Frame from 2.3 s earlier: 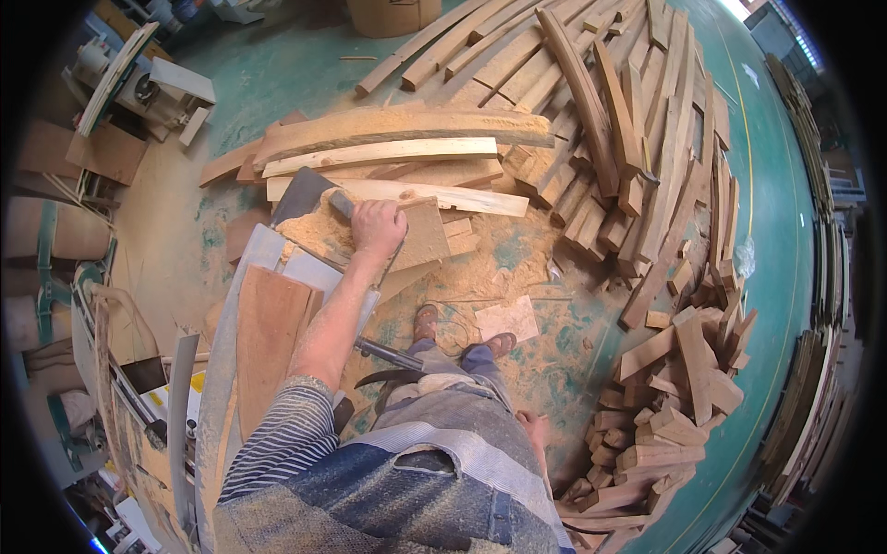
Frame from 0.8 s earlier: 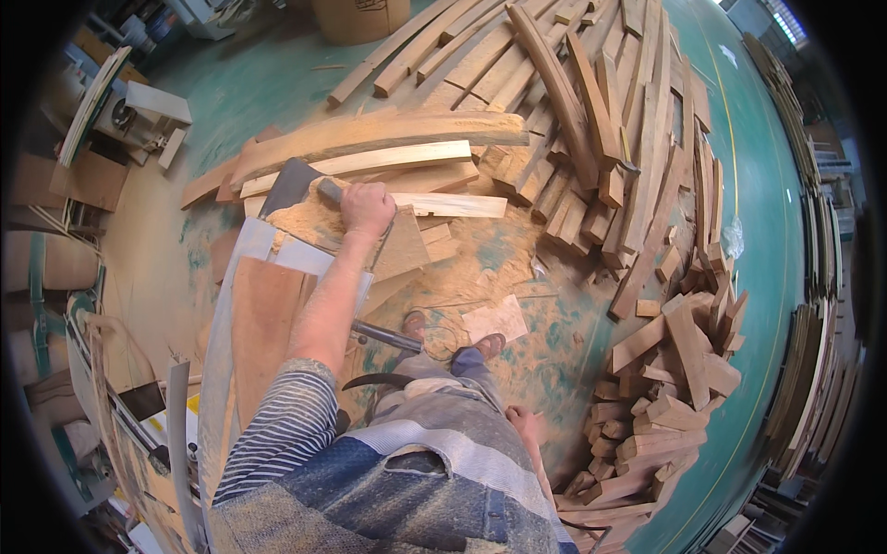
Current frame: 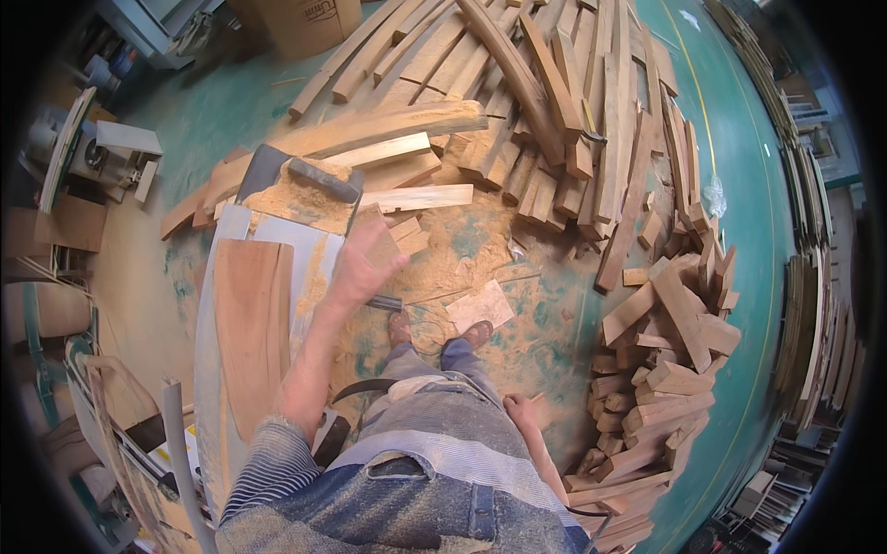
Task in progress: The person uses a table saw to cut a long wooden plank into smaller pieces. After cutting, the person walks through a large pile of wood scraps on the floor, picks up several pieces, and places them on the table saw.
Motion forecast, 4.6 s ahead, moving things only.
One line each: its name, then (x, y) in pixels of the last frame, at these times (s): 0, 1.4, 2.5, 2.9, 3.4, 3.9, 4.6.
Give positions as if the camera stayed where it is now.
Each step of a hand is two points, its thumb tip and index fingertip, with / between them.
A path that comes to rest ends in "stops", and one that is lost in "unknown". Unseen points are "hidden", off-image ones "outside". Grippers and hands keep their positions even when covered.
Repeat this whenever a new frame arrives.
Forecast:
left hand: (406, 258)/(388, 225) outside/(338, 525) (336, 549)/(446, 536) (465, 350)/(482, 317) (415, 287)/(408, 272) (409, 287)/(401, 277) (363, 284)/(362, 274)
right hand: (506, 399)/(506, 398) (489, 403)/(488, 402) (494, 399)/(493, 399) (492, 397)/(491, 397) (486, 397)/(486, 397) (496, 401)/(495, 400) (526, 407)/(523, 406)

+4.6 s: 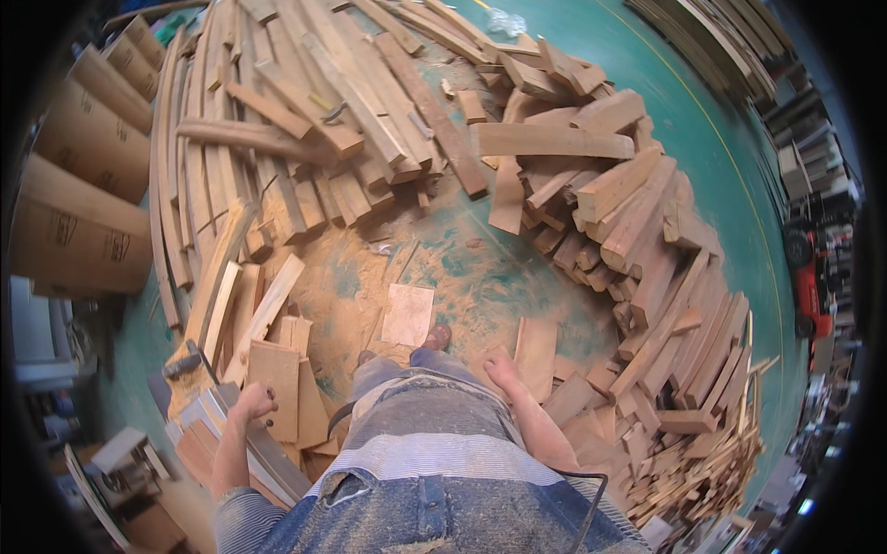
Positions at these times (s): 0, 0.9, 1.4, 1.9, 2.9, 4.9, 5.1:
left hand: (274, 409)/(270, 402) (268, 415)/(267, 409) (276, 423)/(275, 415) (289, 398)/(287, 393) (401, 172)/(395, 172) (563, 223)/(560, 217) (565, 231)/(562, 225)
right hand: (484, 363)/(484, 363) (465, 356)/(466, 358) (441, 350)/(442, 352) (459, 338)/(457, 342) (526, 287)/(521, 292) (423, 333)/(417, 330) (436, 330)/(428, 327)

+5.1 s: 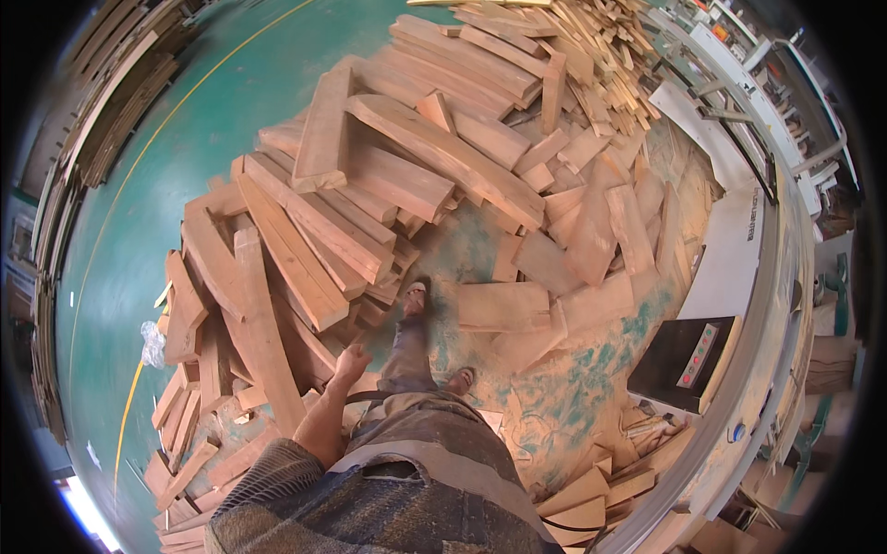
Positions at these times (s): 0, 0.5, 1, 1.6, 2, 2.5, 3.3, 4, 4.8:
left hand: (368, 359)/(361, 355) (350, 303)/(344, 304) (415, 251)/(409, 250) (396, 281)/(387, 282) (429, 209)/(418, 213) (434, 173)/(426, 180) (455, 187)/(448, 193) (416, 191)/(412, 197) (490, 89)/(477, 91)
right hand: (495, 455)/(492, 458) (495, 352)/(496, 353) (499, 409)/(500, 412) (526, 403)/(525, 404) (520, 385)/(520, 389) (516, 286)/(519, 293) (525, 326)/(525, 327) (569, 332)/(568, 339) (568, 181)/(573, 188)

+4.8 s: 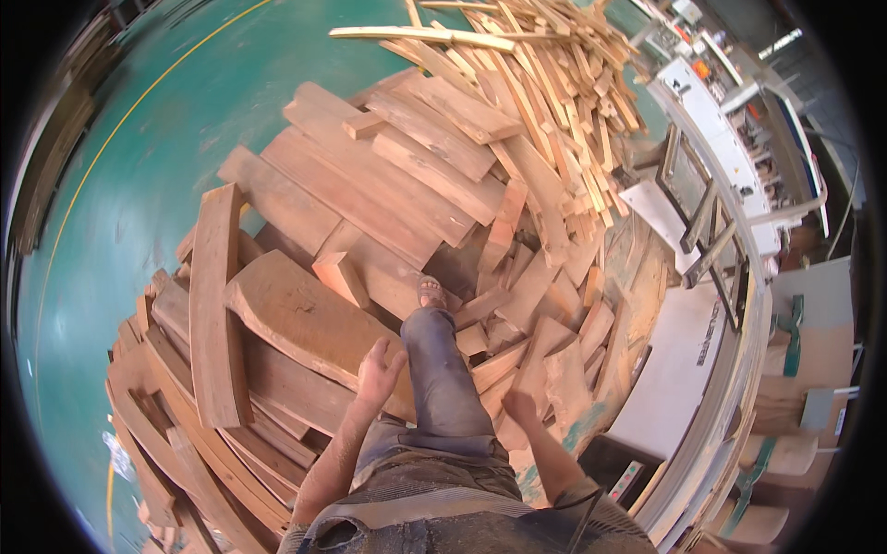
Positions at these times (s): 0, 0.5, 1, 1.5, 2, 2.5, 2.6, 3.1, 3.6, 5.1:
short thick wooden block: (504, 224) (504, 224) (509, 218) (508, 266) (509, 268) (490, 275) stops
left hand: (405, 354)/(388, 339) (465, 304)/(460, 292) (474, 314)/(470, 301) (471, 330)/(469, 316) (475, 330)/(473, 317) (451, 346)/(449, 332) (445, 346)/(442, 331) (452, 337)/(449, 323) (449, 338)/(446, 324) (432, 279)/(427, 272)
right hand: (501, 398)/(506, 401) (485, 238)/(513, 232) (492, 230)/(523, 228) (516, 263)/(538, 272) (538, 262)/(544, 275) (478, 346)/(483, 343) (472, 353)/(478, 350) (489, 346)/(491, 350) (450, 373)/(452, 373) (496, 208)/(498, 219)

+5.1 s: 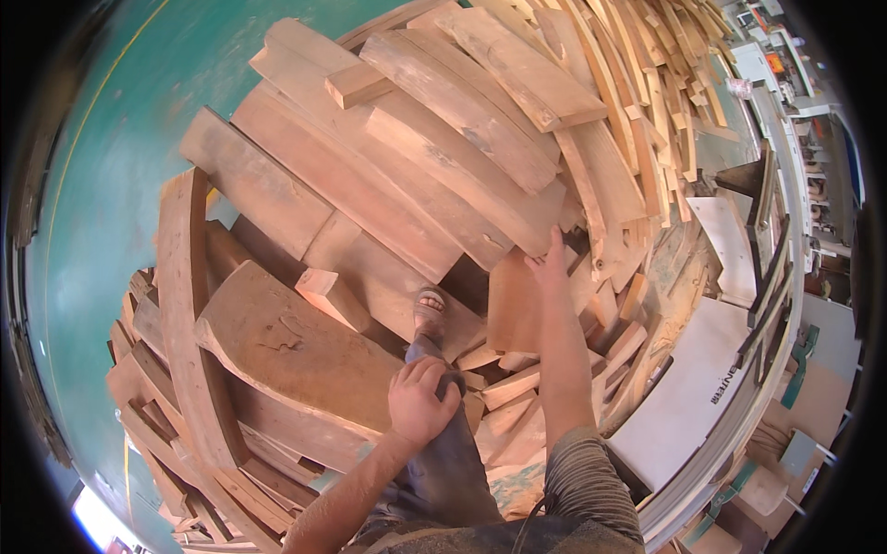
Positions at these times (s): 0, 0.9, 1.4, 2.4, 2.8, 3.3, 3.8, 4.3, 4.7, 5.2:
wide reddish wooden plank: (464, 173) (437, 174) (452, 300) (544, 447) (536, 468) (556, 464) (555, 464) (544, 474) (478, 521) outside
left hand: (450, 385)/(444, 371) (455, 433)/(448, 417) (441, 423)/(431, 412) (509, 509)/(516, 488) (442, 471)/(447, 449) (283, 450)/(278, 442) (261, 505)/(256, 500) (272, 492)/(269, 485) (332, 482)/(333, 474) (480, 458)/(483, 451)
right hand: (552, 226)/(549, 232) (443, 250)/(441, 248) (489, 390)/(478, 381) (527, 529)/(520, 514) (512, 500)/(507, 498) (555, 494)/(549, 491) (546, 491)/(554, 490) (539, 512)/(542, 506) (474, 553)/(470, 547) outside

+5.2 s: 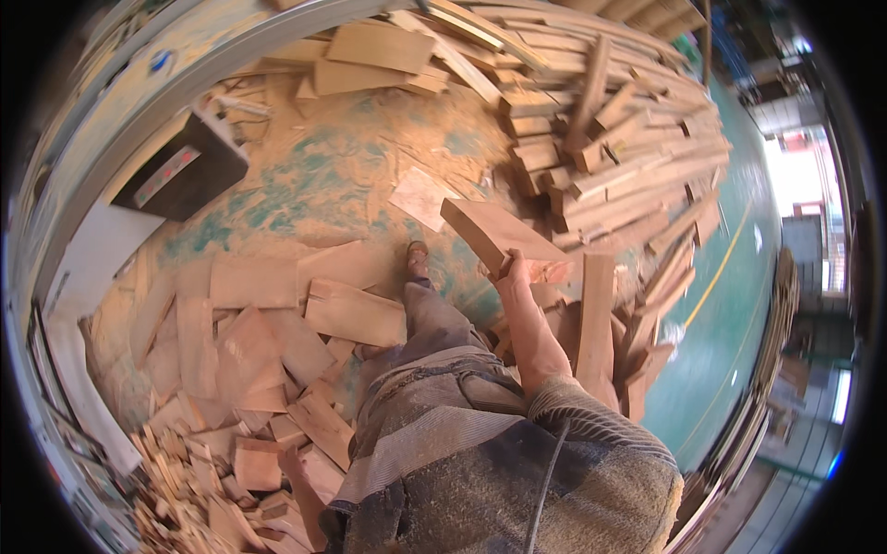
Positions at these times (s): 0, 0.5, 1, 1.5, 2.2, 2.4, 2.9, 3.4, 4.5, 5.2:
wide reddish wooden plank: (506, 240) (493, 297) (521, 245) (554, 92) (467, 29) (467, 29) (467, 29) hidden hidden hidden
left hand: (293, 444)/(290, 445) (298, 305)/(293, 308) (326, 217)/(317, 222) (347, 174)/(347, 174) (401, 193)/(400, 204) (433, 178)/(434, 188) (543, 248)/(540, 258) (549, 281)/(553, 282) (516, 387)/(518, 382) (481, 413)/(485, 410)
right hand: (510, 251)/(510, 256) (520, 301)/(509, 306) (544, 243)/(535, 250) (582, 79)/(577, 93) (501, 91)/(503, 99) (528, 105)/(531, 111) (505, 94)/(508, 95) (445, 146)/(443, 144) (362, 324)/(359, 314) (346, 373)/(345, 363)

